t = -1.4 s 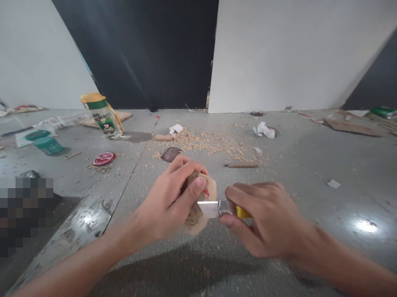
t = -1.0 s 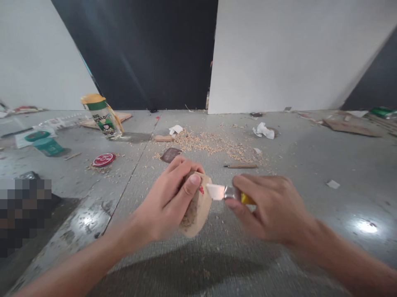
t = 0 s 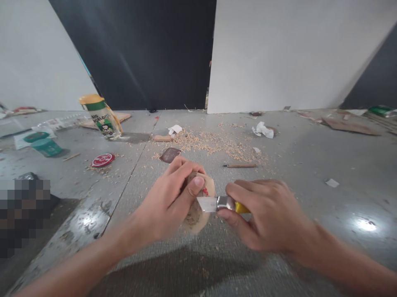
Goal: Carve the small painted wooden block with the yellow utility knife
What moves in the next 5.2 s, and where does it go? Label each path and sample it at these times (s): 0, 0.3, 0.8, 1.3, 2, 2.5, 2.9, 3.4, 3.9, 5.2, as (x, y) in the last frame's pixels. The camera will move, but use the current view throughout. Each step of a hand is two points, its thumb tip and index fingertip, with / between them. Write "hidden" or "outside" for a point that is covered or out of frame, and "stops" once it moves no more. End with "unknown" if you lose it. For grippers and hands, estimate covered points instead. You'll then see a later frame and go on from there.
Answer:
small painted wooden block: (198, 204) (197, 202) (199, 202) (196, 201) (201, 202) (200, 203) (203, 206) (201, 210) (204, 217) (205, 202)
yellow utility knife: (229, 205) (241, 185) (229, 205) (243, 184) (230, 205) (244, 186) (233, 206) (239, 195) (242, 186) (234, 207)
left hand: (203, 178)/(207, 190) (202, 175)/(204, 184) (206, 179)/(208, 189) (199, 177)/(202, 184) (204, 182)/(210, 188) (201, 182)/(208, 182) (206, 187)/(213, 185) (205, 187)/(214, 187) (203, 192)/(214, 193) (208, 199)/(214, 193)
right hand: (221, 204)/(233, 203) (230, 189)/(244, 193) (218, 211)/(233, 208) (233, 187)/(248, 192) (220, 211)/(236, 211) (233, 191)/(250, 196) (222, 213)/(243, 216) (230, 200)/(249, 205) (230, 194)/(248, 200) (224, 213)/(244, 215)

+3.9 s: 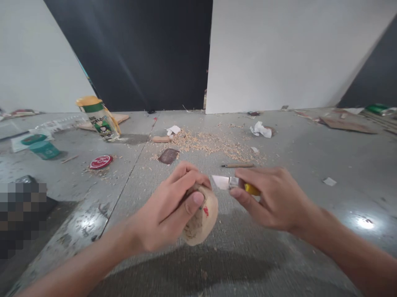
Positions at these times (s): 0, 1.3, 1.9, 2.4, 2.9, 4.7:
small painted wooden block: (200, 216) (202, 201) (201, 206) (193, 197) (184, 171) (182, 176)
yellow utility knife: (239, 185) (231, 207) (258, 165) (222, 208) (208, 165) (219, 165)
left hand: (200, 192)/(211, 193) (205, 198)/(211, 193) (198, 192)/(208, 187) (188, 167)/(199, 177) (188, 130)/(193, 156) (196, 138)/(204, 157)
right hand: (227, 194)/(245, 199) (221, 212)/(242, 214) (244, 168)/(258, 179) (212, 219)/(232, 221) (203, 183)/(214, 198) (210, 175)/(228, 182)

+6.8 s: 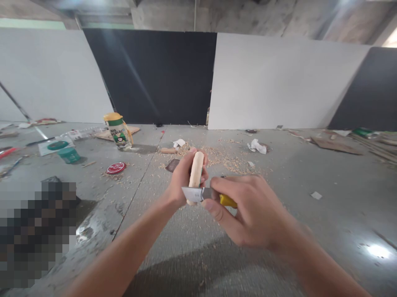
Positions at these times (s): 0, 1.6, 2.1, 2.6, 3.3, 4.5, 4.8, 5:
small painted wooden block: (196, 176) (197, 177) (186, 175) (189, 171) (198, 151) (193, 150) (196, 155) (195, 156)
yellow utility knife: (213, 196) (213, 193) (260, 147) (221, 175) (214, 149) (206, 164) (214, 154) (212, 156)
left hand: (198, 149)/(205, 166) (200, 150)/(206, 167) (193, 145)/(199, 165) (199, 145)/(205, 163) (198, 133)/(197, 147) (194, 131)/(186, 143) (200, 135)/(196, 148) (201, 136)/(196, 149)
right hand: (202, 203)/(220, 208) (204, 197)/(218, 201) (249, 154)/(267, 169) (214, 179)/(233, 188) (212, 144)/(219, 156) (205, 162)/(214, 171) (212, 152)/(221, 164) (211, 154)/(220, 165)

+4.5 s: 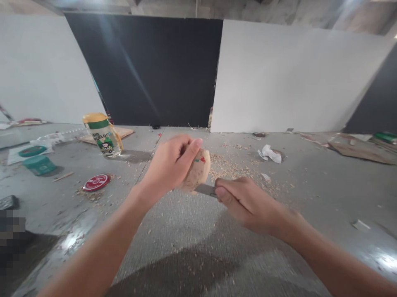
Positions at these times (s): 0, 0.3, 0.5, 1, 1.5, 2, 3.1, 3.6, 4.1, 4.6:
small painted wooden block: (196, 170) (200, 178) (198, 179) (190, 165) (196, 177) (195, 178) (189, 173) (193, 178) stops
yellow utility knife: (216, 192) (229, 177) (225, 178) (202, 210) (223, 178) (220, 178) (214, 189) (217, 182) (221, 182) (221, 180)
left hand: (197, 140)/(185, 159) (207, 146)/(199, 165) (208, 149)/(200, 166) (197, 135)/(191, 155) (211, 151)/(197, 166) (208, 155)/(197, 167) (206, 149)/(193, 162) (210, 153)/(197, 167) (204, 148)/(195, 163) (208, 149)/(198, 164)
right hand: (214, 190)/(229, 203) (226, 175)/(240, 192) (224, 177)/(238, 194) (207, 205)/(216, 217) (220, 180)/(231, 192) (220, 179)/(232, 191) (216, 191)/(228, 201) (217, 183)/(228, 195) (221, 188)/(235, 201) (221, 181)/(234, 193)

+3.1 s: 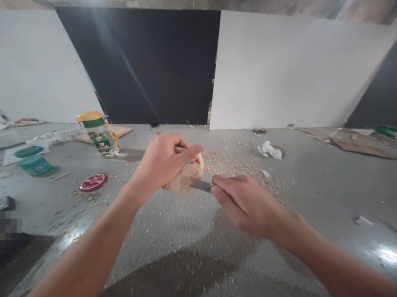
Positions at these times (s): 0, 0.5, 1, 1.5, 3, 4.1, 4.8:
yellow utility knife: (212, 188) (214, 180) (219, 181) (218, 178) (206, 208) (207, 217) (213, 180)
left hand: (202, 146)/(190, 160) (206, 151)/(194, 165) (201, 146)/(192, 161) (205, 147)/(194, 162) (194, 139)/(185, 154) unknown
right hand: (213, 190)/(225, 201) (214, 181)/(226, 194) (219, 186)/(233, 200) (218, 180)/(231, 192) (210, 206)/(221, 219) (213, 211)/(224, 224) (210, 183)/(225, 197)

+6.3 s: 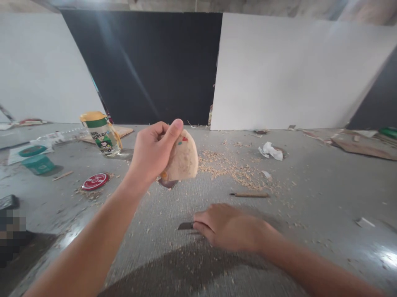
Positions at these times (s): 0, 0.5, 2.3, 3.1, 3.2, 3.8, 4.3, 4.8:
small painted wooden block: (181, 157) (190, 166) hidden (192, 171) (191, 171) (174, 159) (190, 166) (192, 166)
yellow utility knife: (195, 225) (212, 183) (205, 215) (215, 187) (216, 186) (224, 216) (219, 184) (211, 214)
left hand: (182, 123)/(179, 144) (193, 136)/(184, 154) unknown
right hand: (200, 221)/(207, 231) (211, 186)/(225, 199) (205, 215)/(220, 222) (213, 189)/(230, 203) (214, 190)/(230, 203) (227, 215)/(244, 231) (216, 187)/(235, 202) (213, 212)/(228, 225)

